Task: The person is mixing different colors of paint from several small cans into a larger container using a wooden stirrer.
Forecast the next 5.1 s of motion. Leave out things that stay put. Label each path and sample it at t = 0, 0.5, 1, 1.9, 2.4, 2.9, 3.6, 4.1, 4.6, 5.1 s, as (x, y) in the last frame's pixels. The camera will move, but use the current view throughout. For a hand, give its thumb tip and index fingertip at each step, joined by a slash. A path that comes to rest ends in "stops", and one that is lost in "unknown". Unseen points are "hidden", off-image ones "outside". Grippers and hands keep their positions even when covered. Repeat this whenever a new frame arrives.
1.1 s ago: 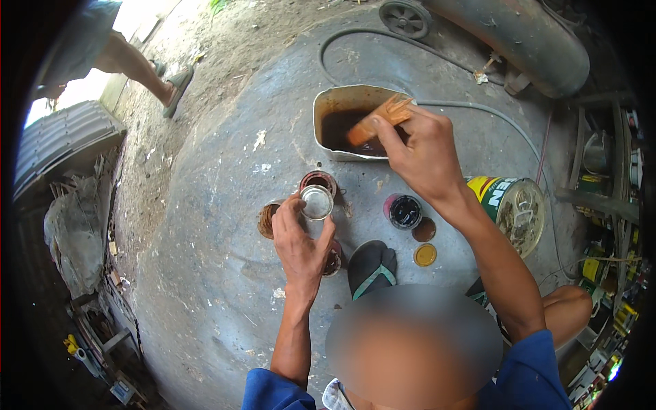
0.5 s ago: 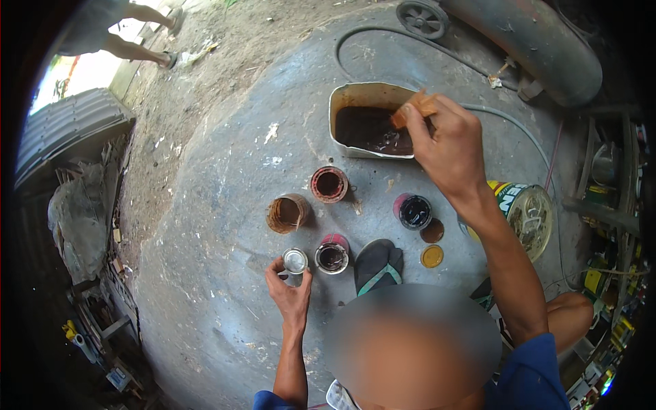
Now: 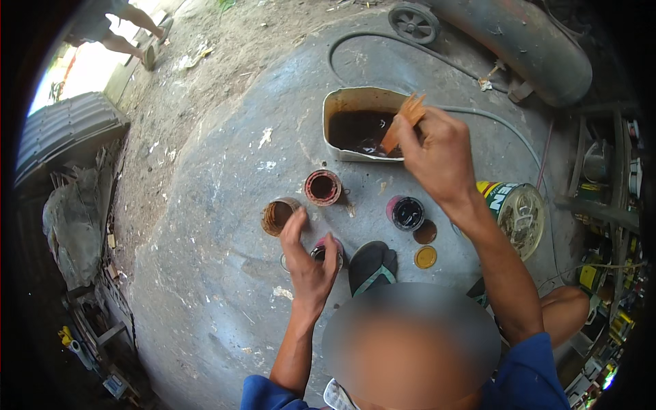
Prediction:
wooden stirring stick: (403, 124) (391, 121) (394, 110) (415, 110) (411, 123) (391, 119) (402, 125) (394, 111) (413, 112) (417, 118)
left hand: (332, 234)/(301, 211) (336, 204)/(305, 170) stops
right hand: (402, 118)/(404, 121) (396, 117)/(397, 116) (397, 112)/(400, 117) (413, 109)/(413, 115) (408, 115)/(409, 121) (399, 115)/(399, 123) (403, 117)/(405, 125) (399, 112)/(402, 115) (406, 110)/(409, 119) (424, 112)/(425, 121)

